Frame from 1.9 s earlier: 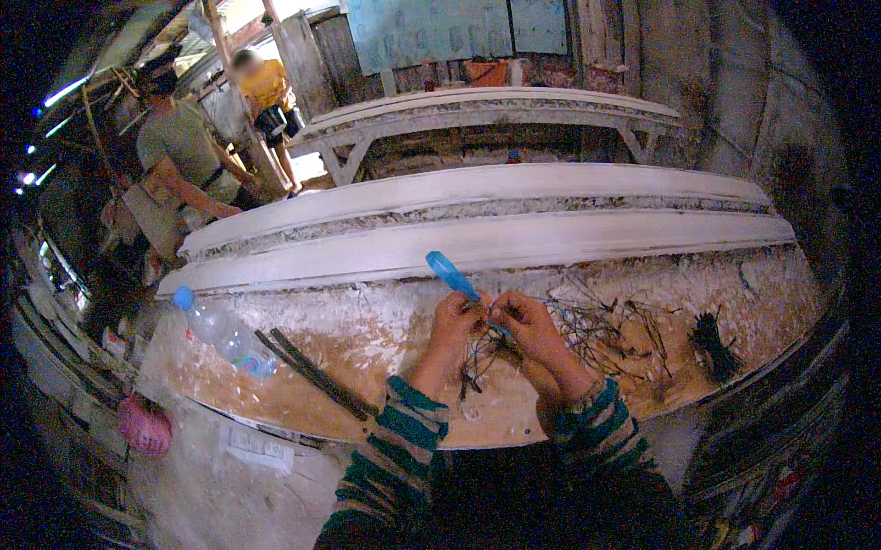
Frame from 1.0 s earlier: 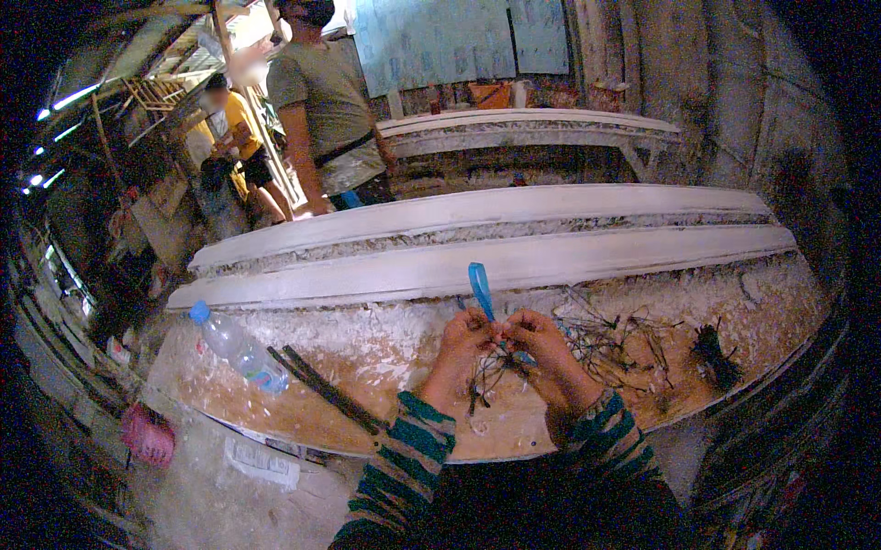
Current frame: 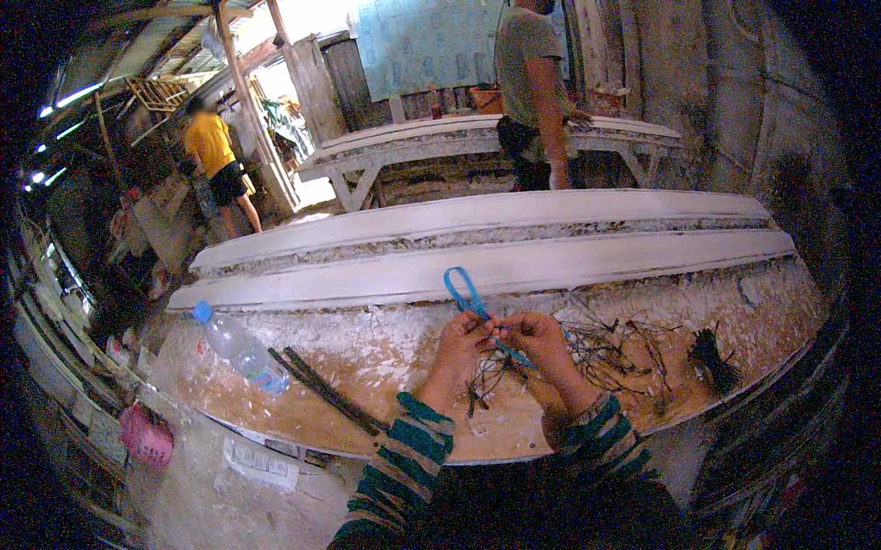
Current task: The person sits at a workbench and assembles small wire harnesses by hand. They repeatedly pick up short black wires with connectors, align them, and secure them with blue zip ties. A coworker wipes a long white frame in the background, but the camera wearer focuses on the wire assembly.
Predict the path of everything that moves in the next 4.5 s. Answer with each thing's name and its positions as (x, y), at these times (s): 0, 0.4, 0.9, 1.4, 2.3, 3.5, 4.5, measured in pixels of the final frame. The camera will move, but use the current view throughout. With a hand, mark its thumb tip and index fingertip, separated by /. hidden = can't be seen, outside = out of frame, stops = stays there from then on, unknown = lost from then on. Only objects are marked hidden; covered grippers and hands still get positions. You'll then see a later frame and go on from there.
blue plastic strip loop: (467, 296) (466, 301) (473, 307) (500, 291) (494, 298) (509, 291) (531, 300)

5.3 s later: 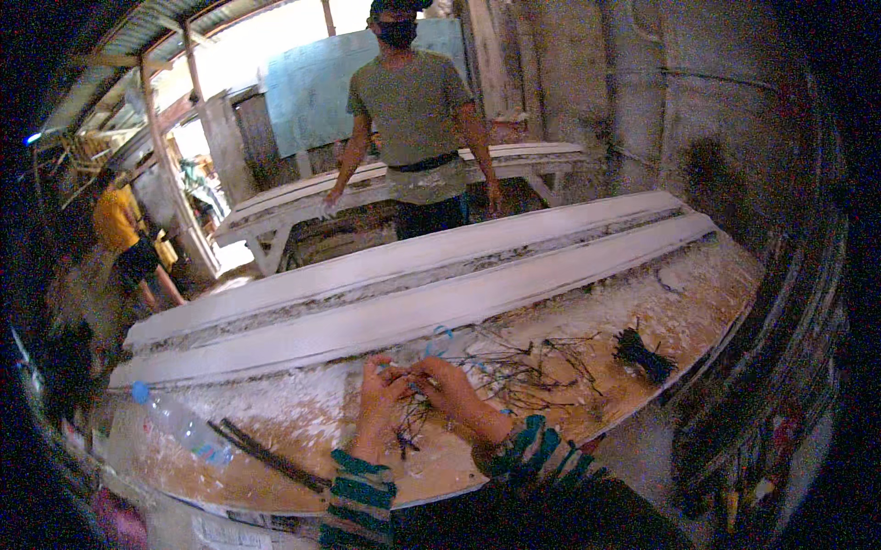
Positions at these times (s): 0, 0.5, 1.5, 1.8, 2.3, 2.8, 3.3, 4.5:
blue plastic strip loop: (435, 342) (426, 345) (418, 377) (420, 378) (426, 357) (421, 361) (422, 376) (435, 349)
left hand: (409, 378)/(392, 359) (411, 378)/(399, 370) (414, 378)/(407, 372) (415, 379)/(405, 369) (421, 373)/(409, 358) (427, 374)/(410, 354) (418, 378)/(405, 365) (410, 371)/(396, 359)
right hand: (419, 382)/(416, 374) (416, 372)/(422, 371) (420, 366)/(420, 369) (415, 372)/(420, 374) (427, 375)/(430, 370) stops

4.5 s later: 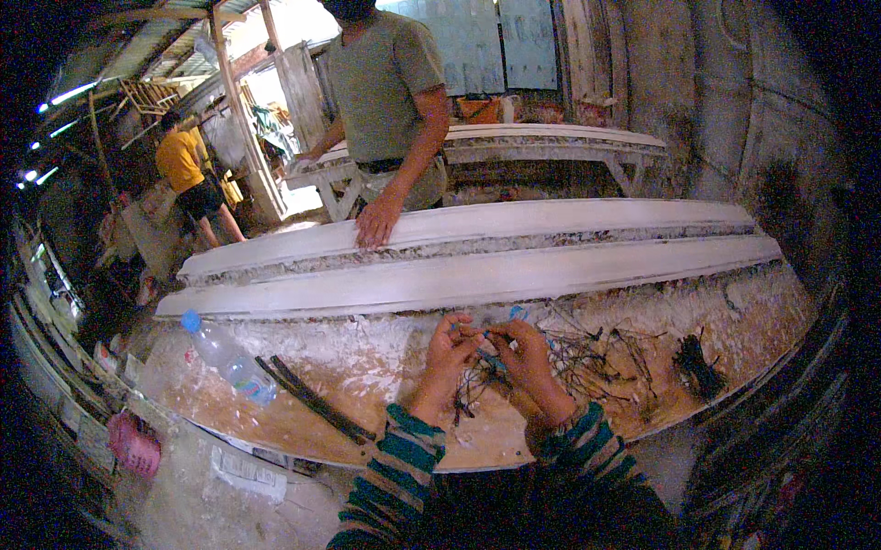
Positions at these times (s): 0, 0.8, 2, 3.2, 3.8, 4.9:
blue plastic strip loop: (509, 318) (502, 318) (491, 336) (497, 349) stops
left hand: (480, 336)/(468, 321) (483, 338)/(477, 325) (486, 334)/(484, 331) (496, 334)/(493, 327) stops

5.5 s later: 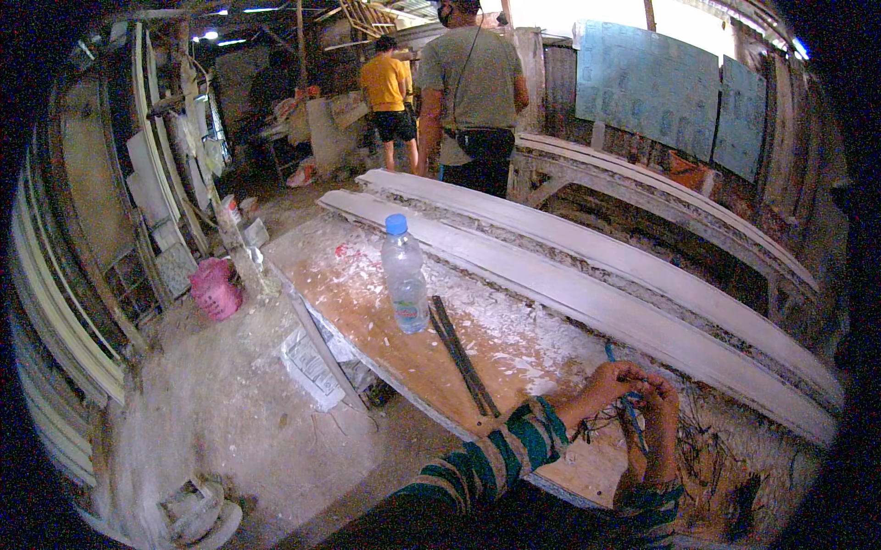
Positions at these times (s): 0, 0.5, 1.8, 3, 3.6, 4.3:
left hand: (642, 385)/(642, 380) (642, 387)/(638, 381) (635, 387)/(635, 382) (631, 381)/(628, 376) (632, 383)/(635, 378) (625, 375)/(623, 374)
right hand: (646, 385)/(647, 381) (646, 386)/(649, 384) (645, 383)/(641, 392) (640, 384)/(637, 392) (641, 385)/(637, 393) (632, 384)/(629, 391)

